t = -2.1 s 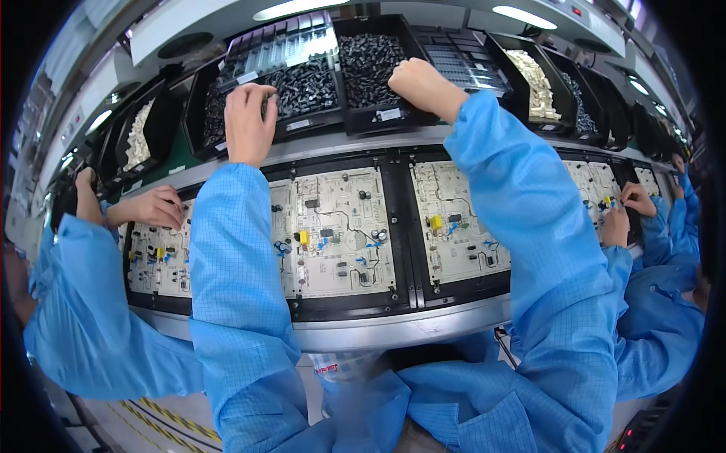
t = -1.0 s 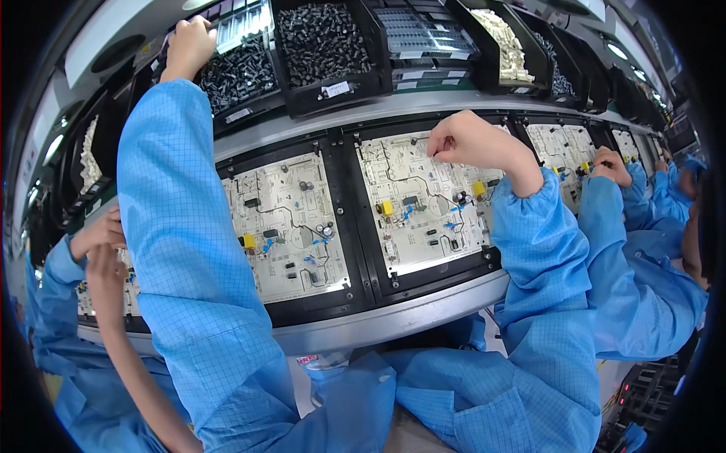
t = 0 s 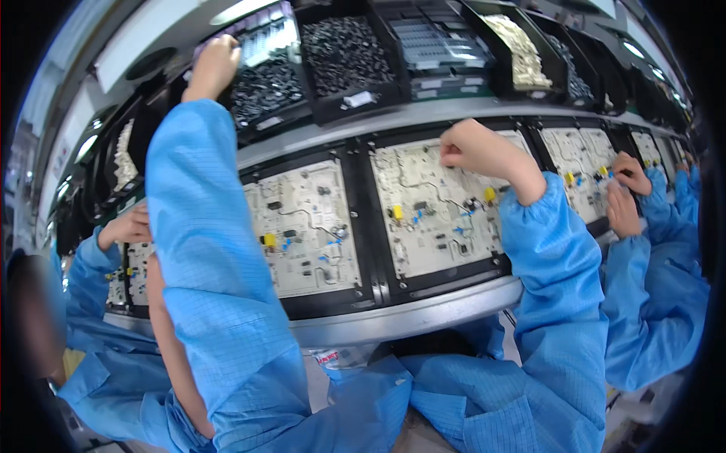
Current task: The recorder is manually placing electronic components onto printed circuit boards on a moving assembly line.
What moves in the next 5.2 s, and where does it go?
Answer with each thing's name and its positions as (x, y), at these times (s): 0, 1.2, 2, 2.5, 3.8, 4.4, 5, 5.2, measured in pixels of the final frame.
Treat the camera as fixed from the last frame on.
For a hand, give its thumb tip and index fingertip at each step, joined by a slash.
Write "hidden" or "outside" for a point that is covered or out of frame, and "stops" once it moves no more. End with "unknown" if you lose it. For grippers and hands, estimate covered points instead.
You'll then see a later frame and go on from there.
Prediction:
black rectangular relay: hidden hidden hidden (391, 129) (389, 172) stops
left hand: (237, 48)/(232, 42) (250, 31)/(245, 34) (248, 14)/(241, 15) (390, 124)/(383, 117) (385, 171)/(384, 165) stops
right hand: (446, 162)/(449, 157) (434, 170)/(439, 164) (431, 166)/(435, 159) (438, 161)/(441, 154) (434, 160)/(442, 152) (456, 79)/(460, 71) (431, 39)/(430, 37) (429, 38)/(433, 38)

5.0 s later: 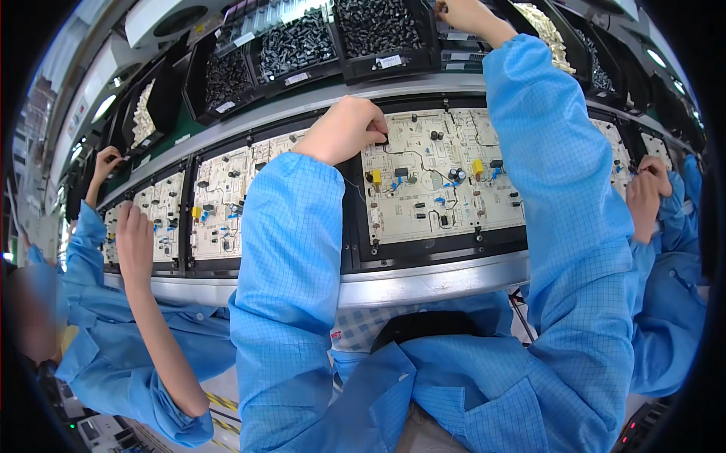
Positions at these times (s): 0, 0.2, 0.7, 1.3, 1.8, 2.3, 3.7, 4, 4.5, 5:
left hand: (379, 138)/(382, 129) (377, 136)/(380, 127) (383, 142)/(383, 132) (385, 145)/(385, 133) (387, 146)/(386, 136) (406, 132)/(402, 121) (241, 52)/(237, 53) (210, 82)/(207, 78) (222, 88)/(220, 88) (223, 86)/(222, 79)
right hand: (437, 11)/(437, 10) (437, 11)/(443, 12) (440, 7)/(443, 7) outside (500, 14)/(504, 10) outside (501, 63)/(504, 61) (510, 100)/(511, 98) (539, 99)/(547, 78) (597, 79)/(609, 69)

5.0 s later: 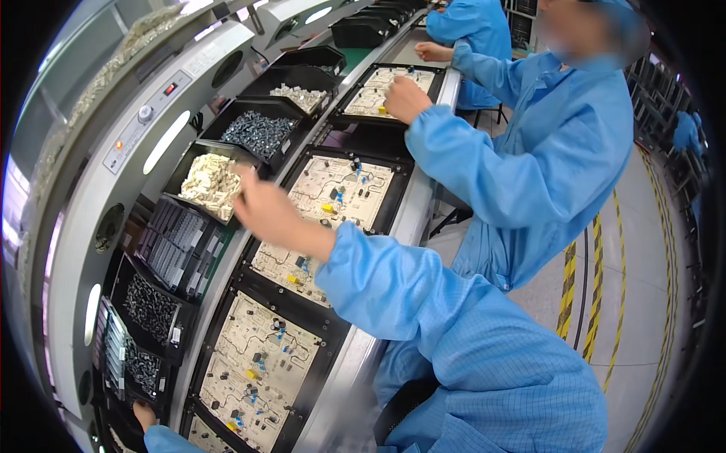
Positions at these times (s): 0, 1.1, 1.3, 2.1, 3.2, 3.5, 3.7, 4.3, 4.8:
black rectangular relay: hidden (246, 241) (249, 246) (242, 325) (244, 326) (243, 324) (241, 323) (243, 328) (245, 328)
small dark capacitor: hidden (162, 378) (206, 354) (183, 369) (199, 360) (199, 359) (198, 360) (199, 358) (202, 356)
left hand: (144, 401)/(139, 397) (162, 383)/(157, 378) (203, 364)/(198, 354) (188, 377)/(181, 368) (201, 369)/(198, 362) (202, 368)/(198, 361) (201, 368)/(197, 361) (202, 365)/(199, 360) (204, 363)/(201, 357)
right hand: (239, 196)/(240, 166) (241, 259)/(237, 251) (246, 263)/(241, 253) (239, 340)/(231, 336) stops

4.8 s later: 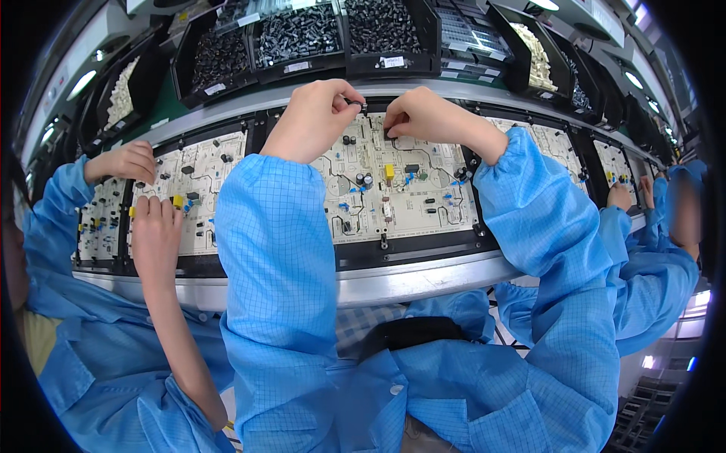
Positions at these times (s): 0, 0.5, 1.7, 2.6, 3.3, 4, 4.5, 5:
small dark capacitor: (356, 103) (353, 93) (374, 174) (382, 170) stops
black cylindrical capacitor: hidden hidden hidden hidden hidden hidden (307, 41) (354, 85)
left hand: (356, 109)/(354, 102) (353, 103)/(353, 94) (366, 172)/(367, 161) (362, 181)/(359, 171) (365, 110)/(349, 92) (325, 48)/(312, 44) (308, 40)/(300, 34) (358, 97)/(357, 76)
right hand: (395, 130)/(388, 124) (394, 142)/(392, 134) (397, 39)/(392, 30) (491, 9)/(493, 4) (483, 21)/(485, 19) (523, 35)/(521, 25) (532, 92)/(530, 85) (486, 27)/(481, 19)

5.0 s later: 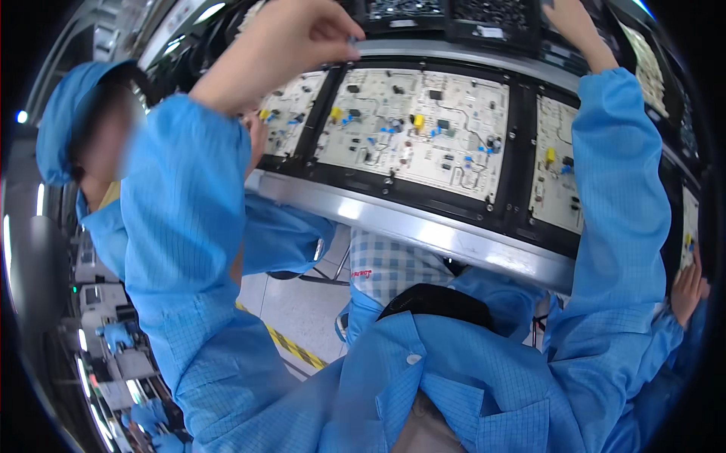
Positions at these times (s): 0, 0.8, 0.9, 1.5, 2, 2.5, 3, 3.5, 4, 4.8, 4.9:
black cylindrical capacitor: (354, 41) (455, 183) (460, 184) (457, 179) (457, 180) (459, 183) (467, 169) stops
black cylindrical capacitor: hidden hidden hidden hidden hidden hidden hidden (595, 69) (596, 141) stops
left hand: (354, 49)/(360, 34) (452, 192)/(454, 179) (455, 191)/(458, 179) (454, 186)/(455, 175) (456, 186)/(455, 175) (453, 188)/(460, 179) (453, 190)/(462, 181) (456, 182)/(459, 179) outside (359, 14)/(356, 16) (363, 14)/(360, 14)
right hand: (563, 7)/outside (553, 2)/(558, 1) (559, 3)/(559, 1) (561, 14)/(559, 13) (576, 14)/(564, 10) outside (505, 7)/(507, 5) (588, 70)/(593, 65) (597, 142)/(592, 134) (595, 148)/(594, 141) (595, 150)/(596, 145)

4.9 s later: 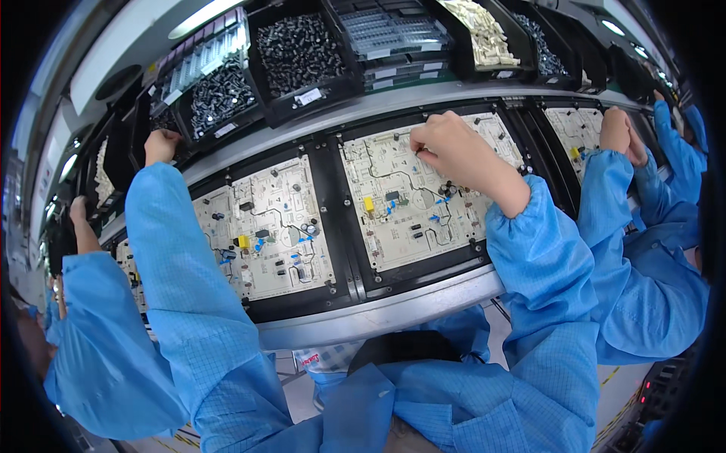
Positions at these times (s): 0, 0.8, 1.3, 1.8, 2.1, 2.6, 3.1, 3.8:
small dark capacitor: (179, 138) (288, 147) (339, 172) (349, 202) (355, 203) stops
black rectangular relay: hidden hidden hidden hidden hidden (405, 80) (358, 153) (360, 160)
left hand: (178, 134)/(177, 135) (288, 144)/(285, 143) (338, 176)/(348, 164) (351, 207)/(349, 195) (357, 208)/(349, 199) (354, 202)/(345, 194) (353, 202)/(351, 195) (264, 84)/(252, 73)
right hand: (422, 153)/(420, 148) (410, 6)/(414, 3) (398, 2)/outside (392, 7)/(395, 6) outside (409, 81)/(416, 77) (364, 153)/(365, 146) (367, 160)/(360, 154)

